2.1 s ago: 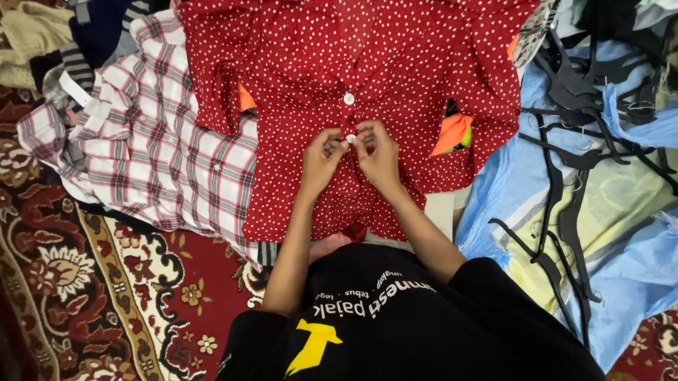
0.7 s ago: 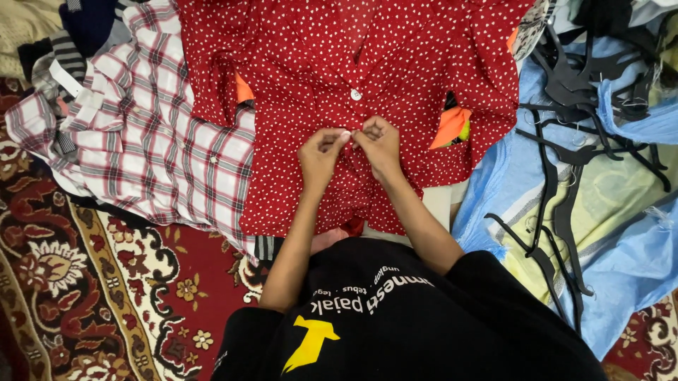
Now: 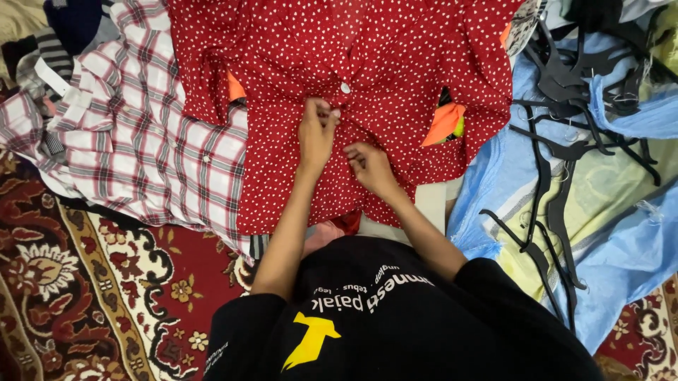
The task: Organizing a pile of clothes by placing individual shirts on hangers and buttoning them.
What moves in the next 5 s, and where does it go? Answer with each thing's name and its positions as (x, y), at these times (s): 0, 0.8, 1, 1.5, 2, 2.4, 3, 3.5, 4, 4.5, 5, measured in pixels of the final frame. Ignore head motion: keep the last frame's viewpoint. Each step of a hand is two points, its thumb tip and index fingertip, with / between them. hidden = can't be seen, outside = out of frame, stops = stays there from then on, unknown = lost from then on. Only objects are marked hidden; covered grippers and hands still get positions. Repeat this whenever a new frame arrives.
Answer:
red polka-dot blouse: (345, 87) (349, 88) (350, 88) (350, 83) (351, 83) (354, 84) (354, 85) (353, 83) (347, 85) (350, 85) (352, 66)
left hand: (334, 111)/(326, 106) (326, 162)/(325, 154) (331, 159)/(326, 159) (336, 160)/(331, 157) (335, 160)/(334, 155) (345, 165)/(337, 161) (345, 163)/(339, 157) (359, 176)/(336, 146) (323, 196)/(323, 166) (323, 200)/(327, 187) (319, 191)/(318, 180)
right hand: (353, 162)/(345, 151) (347, 164)/(344, 153) (339, 164)/(340, 157) (341, 163)/(341, 157) (343, 158)/(344, 150) (346, 156)/(344, 150) (344, 155)/(346, 151) (347, 150)/(352, 142) (350, 171)/(350, 165) (341, 197)/(347, 195) (361, 154)/(359, 153)

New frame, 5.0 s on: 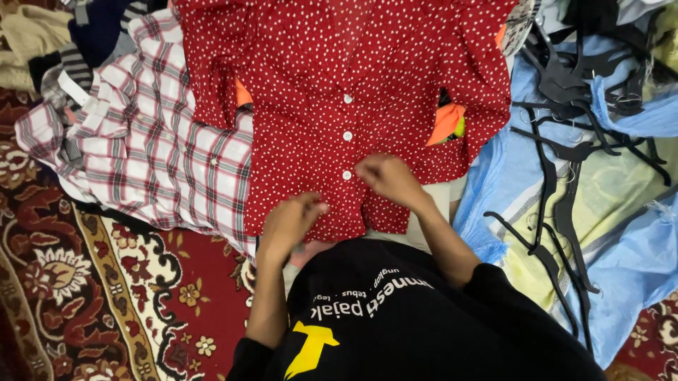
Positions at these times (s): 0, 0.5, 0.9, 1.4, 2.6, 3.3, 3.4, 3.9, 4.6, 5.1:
red polka-dot blouse: (347, 97) (347, 97) (348, 90) (353, 104) (357, 115) stops
left hand: (322, 213)/(321, 202) (278, 158)/(273, 147) (279, 157)/(273, 147) (268, 50)/outside (279, 48)/(260, 42) (281, 55)/(259, 53) (278, 57)/(257, 53) (266, 61)/(247, 60) (289, 75)/(267, 68) (293, 80)/(272, 76)
right hand: (361, 177)/(359, 175) outside outside outside (357, 4)/(367, 0) (361, 51)/(362, 45) (363, 60)/(365, 52) (360, 101)/(382, 123) (344, 41)/(345, 33) (362, 40)/(357, 31)

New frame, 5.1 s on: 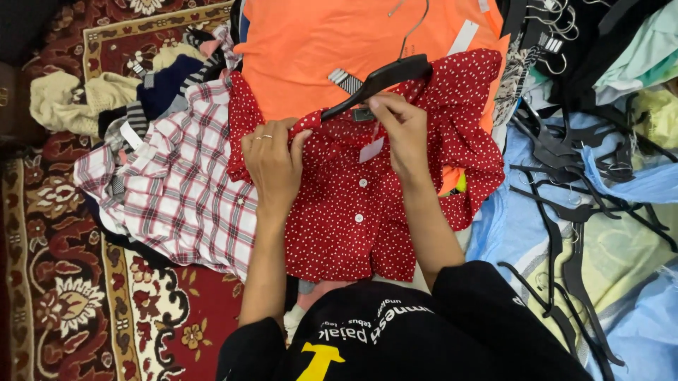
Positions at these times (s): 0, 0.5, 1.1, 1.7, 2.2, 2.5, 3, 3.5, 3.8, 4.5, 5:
red polka-dot blouse: (362, 166) (363, 167) (360, 168) (355, 168) (361, 165) (364, 109) (375, 91) (374, 40) (389, 41) (393, 63) (393, 63)
black hanger with metal hook: (396, 72) (389, 67) (384, 67) (369, 77) (374, 91) hidden hidden hidden hidden hidden hidden
left hand: (314, 129)/(297, 125) (307, 125)/(290, 124) (298, 124)/(281, 125) (276, 125)/(265, 121) (271, 137)/(195, 100) (290, 180)/(268, 148) (214, 148)/(215, 135) (206, 35)/outside (328, 115)/(318, 85) (316, 144)/(305, 122) (312, 192)/(297, 179)
right hand: (370, 103)/(366, 97) (384, 107)/(398, 88) (359, 119)/(366, 96) (405, 93)/(413, 66) (419, 127)/(417, 100) (489, 49)/(506, 19) (495, 50)/(502, 14) outside (521, 41)/(535, 27) (344, 142)/(340, 115) (338, 158)/(339, 132)

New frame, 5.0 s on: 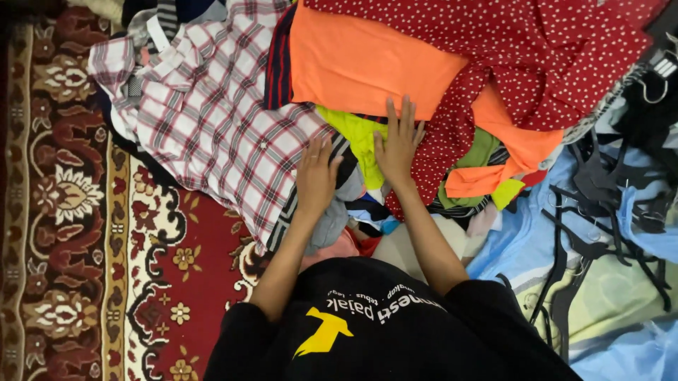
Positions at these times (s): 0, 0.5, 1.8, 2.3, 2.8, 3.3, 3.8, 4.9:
white, red and grey plaid shirt: (222, 111) (228, 120) (279, 185) (280, 181) (269, 190) (270, 196) (269, 202) (523, 209)
left hand: (341, 157)/(329, 138) (300, 157)/(300, 154) (188, 250)/(222, 236) (218, 227)/(221, 236) (190, 242)/(199, 239) (198, 241)/(213, 236) (204, 242)/(211, 238) (375, 158)/(385, 155)
right hand: (377, 128)/(388, 99) (341, 156)/(334, 132) (378, 194)/(375, 173) (383, 146)/(393, 114) (363, 174)/(363, 175) (358, 184)/(353, 169) (347, 196)/(343, 189) (615, 256)/(657, 219)

